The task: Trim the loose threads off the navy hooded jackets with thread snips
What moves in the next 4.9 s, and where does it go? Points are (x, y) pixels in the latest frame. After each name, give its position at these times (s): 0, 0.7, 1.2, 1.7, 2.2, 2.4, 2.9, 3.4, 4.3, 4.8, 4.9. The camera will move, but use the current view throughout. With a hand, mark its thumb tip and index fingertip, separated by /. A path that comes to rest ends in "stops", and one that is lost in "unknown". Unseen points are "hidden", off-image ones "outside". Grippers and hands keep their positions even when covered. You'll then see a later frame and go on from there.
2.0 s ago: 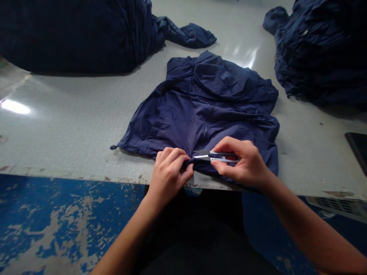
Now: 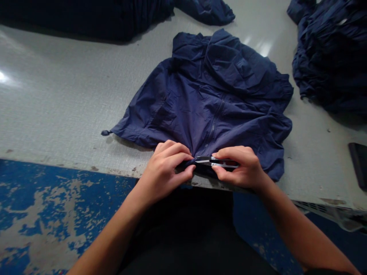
navy hooded jacket: (206, 99) (206, 100) (208, 102) (217, 103) (217, 105) (217, 105) (216, 104) stops
thread snips: (213, 162) (207, 163) (231, 156) (221, 163) (222, 164) (220, 166) (217, 168) stops
left hand: (193, 164)/(195, 163) (193, 165)/(194, 163) (194, 165)/(195, 164) (201, 173)/(196, 157) (200, 172)/(198, 159) (201, 175)/(197, 160) (199, 169)/(197, 161) stops
right hand: (214, 165)/(215, 164) (208, 166)/(211, 170) (226, 161)/(228, 159) (219, 168)/(222, 168) (221, 169)/(224, 170) (220, 171)/(222, 171) (217, 173)/(219, 173) stops

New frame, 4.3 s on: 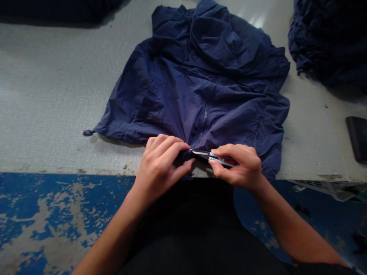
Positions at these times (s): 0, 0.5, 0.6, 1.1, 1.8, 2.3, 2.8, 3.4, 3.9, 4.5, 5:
left hand: (192, 157)/(189, 150) (191, 158)/(189, 151) (191, 158)/(189, 152) (189, 158)/(189, 155) stops

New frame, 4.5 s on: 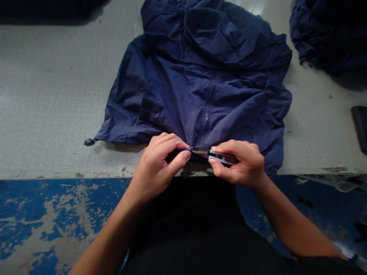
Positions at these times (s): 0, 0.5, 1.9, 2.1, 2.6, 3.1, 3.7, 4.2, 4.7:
navy hooded jacket: (202, 81) (202, 81) (197, 95) (197, 95) (197, 95) (204, 93) stops
thread snips: (211, 154) (213, 155) (267, 137) (277, 140) (276, 132) (253, 152) (234, 127) (241, 118) (239, 131)
left hand: (189, 151)/(190, 154) (188, 151)/(190, 155) (177, 171)/(183, 150) (174, 174)/(179, 154) (193, 180)/(200, 167) (198, 153)/(194, 160) (199, 133)/(194, 141) (219, 166)/(216, 150) (211, 128)/(210, 126)
right hand: (212, 158)/(215, 158) (212, 159)/(215, 158) (268, 142)/(271, 142) (277, 142)/(281, 145) (275, 131)/(281, 135) (256, 156)/(255, 156) (237, 128)/(238, 134) (246, 121)/(245, 130) (239, 130)/(234, 140)

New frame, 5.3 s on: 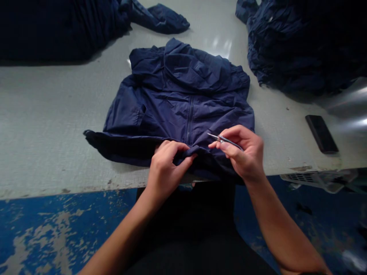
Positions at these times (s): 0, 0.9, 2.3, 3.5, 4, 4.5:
navy hooded jacket: (182, 111) (175, 112) (173, 113) (170, 112) (173, 109) (187, 116)
thread snips: (223, 141) (211, 156) (209, 158) (208, 157) (220, 145) (300, 154)
left hand: (193, 153)/(190, 153) (192, 156)/(190, 157) (192, 159)/(192, 156) (194, 158)/(192, 157) (199, 158)/(196, 153) (190, 191)/(207, 174)
right hand: (216, 145)/(219, 142) (212, 162)/(209, 159) (211, 162)/(214, 164) (210, 160)/(213, 164) (219, 149)/(221, 149) (301, 160)/(302, 160)

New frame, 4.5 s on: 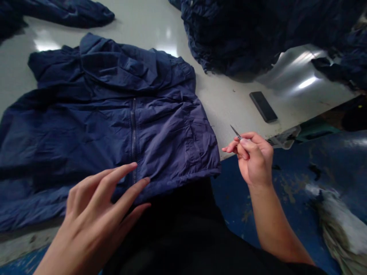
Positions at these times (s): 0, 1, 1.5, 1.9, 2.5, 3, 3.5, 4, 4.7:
navy hooded jacket: (109, 130) (112, 128) (122, 129) (133, 132) (92, 141) (116, 123) (119, 120) (132, 146) (125, 144)
thread snips: (238, 135) (245, 132) (221, 142) (227, 139) (99, 162) (140, 171) (159, 133) (177, 141) (20, 83)
left hand: (139, 211)/(150, 187) (163, 201)/(165, 187) (159, 193)/(161, 189) (109, 196)/(105, 182) outside (22, 176)/(39, 180) (115, 200)/(118, 178) (102, 180)/(108, 163) (101, 164)/(98, 144)
right hand: (239, 140)/(240, 140) (245, 131)/(240, 131) (223, 144)/(221, 146) (224, 140)/(224, 141) (90, 171)/(104, 167) (134, 184)/(135, 171) (149, 141)/(159, 145) (171, 144)/(168, 147) (17, 94)/(35, 90)

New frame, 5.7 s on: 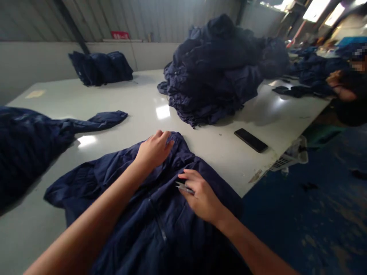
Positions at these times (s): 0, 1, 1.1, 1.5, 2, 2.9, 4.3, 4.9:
navy hooded jacket: (152, 206) (175, 200) (178, 199) (175, 212) (144, 226) (124, 244) (142, 223) (139, 223)
thread snips: (185, 188) (193, 198) (205, 175) (176, 181) (178, 135) (212, 199) (206, 186) (206, 193)
left hand: (172, 145)/(169, 145) (177, 148)/(177, 145) (178, 136)/(182, 130) (137, 194)/(143, 182) (80, 247)/(79, 227) (171, 263)/(173, 244) (179, 212)/(175, 201) (174, 215)/(170, 205)
right hand: (181, 188)/(180, 194) (194, 193)/(192, 200) (203, 173)/(200, 176) (176, 177)/(172, 183) (170, 140)/(170, 144) (192, 209)/(211, 210) (188, 201)/(206, 203) (184, 210)/(205, 214)

